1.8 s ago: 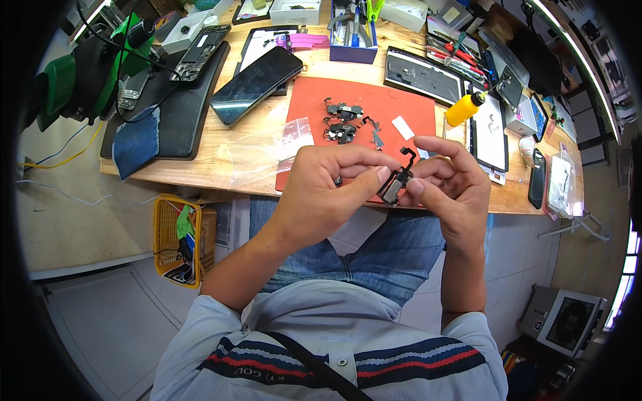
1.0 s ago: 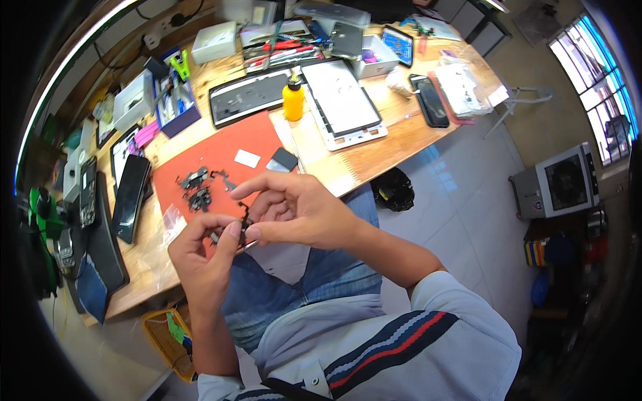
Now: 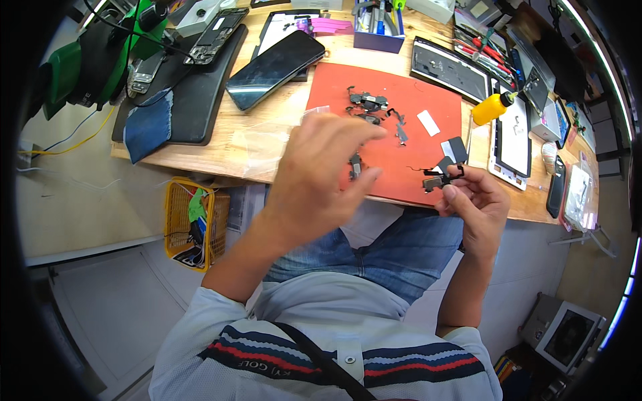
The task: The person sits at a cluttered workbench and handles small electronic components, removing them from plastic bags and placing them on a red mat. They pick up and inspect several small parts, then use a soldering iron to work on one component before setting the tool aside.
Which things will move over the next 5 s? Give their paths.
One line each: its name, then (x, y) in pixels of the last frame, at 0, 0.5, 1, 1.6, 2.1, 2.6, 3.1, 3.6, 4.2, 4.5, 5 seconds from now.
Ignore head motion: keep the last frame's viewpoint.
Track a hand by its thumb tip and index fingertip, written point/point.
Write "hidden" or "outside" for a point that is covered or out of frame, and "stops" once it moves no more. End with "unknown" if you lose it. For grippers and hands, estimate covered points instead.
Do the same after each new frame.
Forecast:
small phone earpiece speaker module: (434, 183) (428, 178) (425, 180) (418, 168) stops
black hooked flex cable: (455, 172) (446, 167) (444, 165) (425, 152) stops
clear plastic zip bag: (276, 145) (300, 122) (282, 130) (277, 128) stops
left hand: (361, 170)/(373, 131) (283, 132)/(295, 102) (275, 121)/(274, 95) (348, 158)/(346, 132) (337, 165)/(336, 159) (330, 153)/(333, 146) (345, 156)/(343, 149) (335, 149)/(329, 130) (363, 167)/(337, 175) (360, 160)/(339, 166) (379, 168)/(360, 163)
right hand: (448, 188)/(451, 168) (442, 182)/(444, 164) (440, 181)/(441, 164) (456, 181)/(455, 167) (513, 178)/(506, 172) (494, 173)/(492, 170) (479, 172)/(482, 172) (478, 171)/(478, 170) (545, 98)/(542, 94) unknown

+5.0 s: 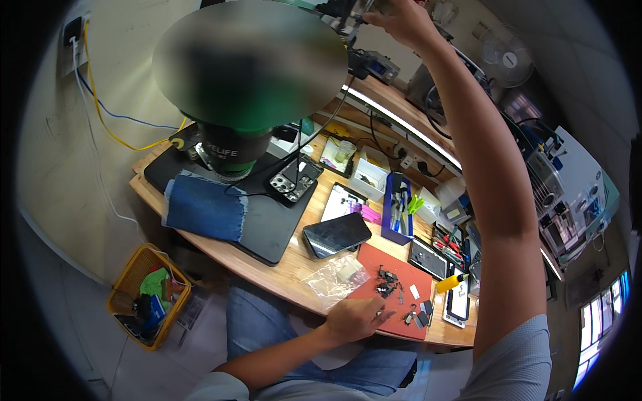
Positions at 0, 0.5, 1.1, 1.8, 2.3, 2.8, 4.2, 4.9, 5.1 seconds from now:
black corded soldering iron: (357, 22) (421, 162) (450, 342) (442, 327) (433, 331) (437, 330) stops
left hand: (391, 313)/(378, 309) (394, 322)/(389, 312) (376, 319)/(386, 305) (395, 318)/(396, 308) (395, 320)/(393, 313) (397, 318)/(395, 309) (398, 318)/(395, 318) stops
right hand: (368, 10)/outside outside (465, 349)/(456, 338) (437, 321)/(443, 325) (424, 326)/(432, 328) stops

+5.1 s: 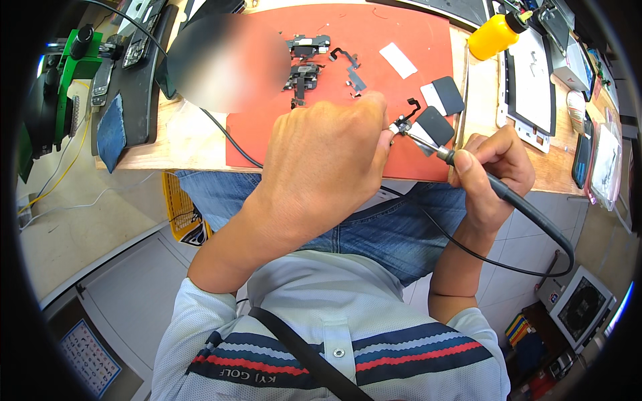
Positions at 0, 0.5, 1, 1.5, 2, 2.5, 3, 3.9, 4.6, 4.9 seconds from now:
black hooked flex cable: (413, 108) (412, 108) (413, 109) (411, 108) (409, 101) (428, 60) (409, 44) stops
black corded soldering iron: (481, 174) (476, 171) (476, 172) (485, 174) (489, 177) (492, 179) (507, 222) hidden hidden hidden
left hand: (381, 133)/(369, 132) (381, 133)/(369, 132) (376, 138)/(371, 134) (380, 132)/(373, 132) (384, 121)/(375, 121) (404, 67)/(381, 63) (253, 57)/(241, 44) (200, 96)/(196, 83) (209, 104)/(203, 93) (207, 104)/(201, 93)
right hand: (457, 150)/(477, 162) (450, 149)/(470, 160) (450, 149)/(468, 160) (459, 149)/(477, 158) (466, 151)/(485, 163) (468, 150)/(486, 162) (483, 206)/(507, 205) unknown

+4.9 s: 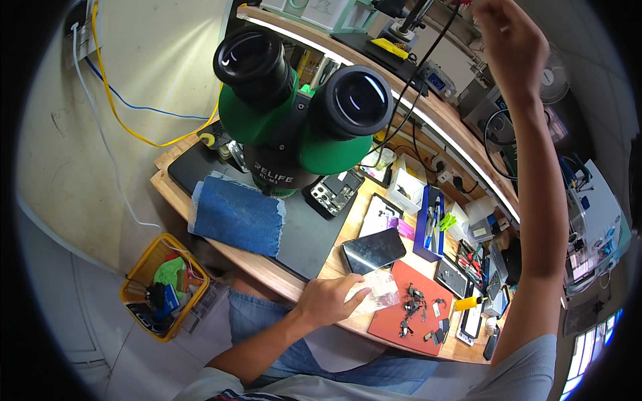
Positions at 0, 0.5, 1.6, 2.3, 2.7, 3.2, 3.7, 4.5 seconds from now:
left hand: (367, 292)/(361, 281) (367, 292)/(360, 284) (368, 294)/(364, 285) (370, 297)/(364, 288) (369, 296)/(363, 287) (361, 295)/(359, 285) (356, 286)/(354, 280) (407, 324)/(413, 311)
right hand: (482, 13)/(475, 8) (401, 155)/(400, 151) (435, 13)/(442, 30) (424, 45)/(437, 58) (427, 50)/(438, 59) (450, 31)/(454, 33) unknown

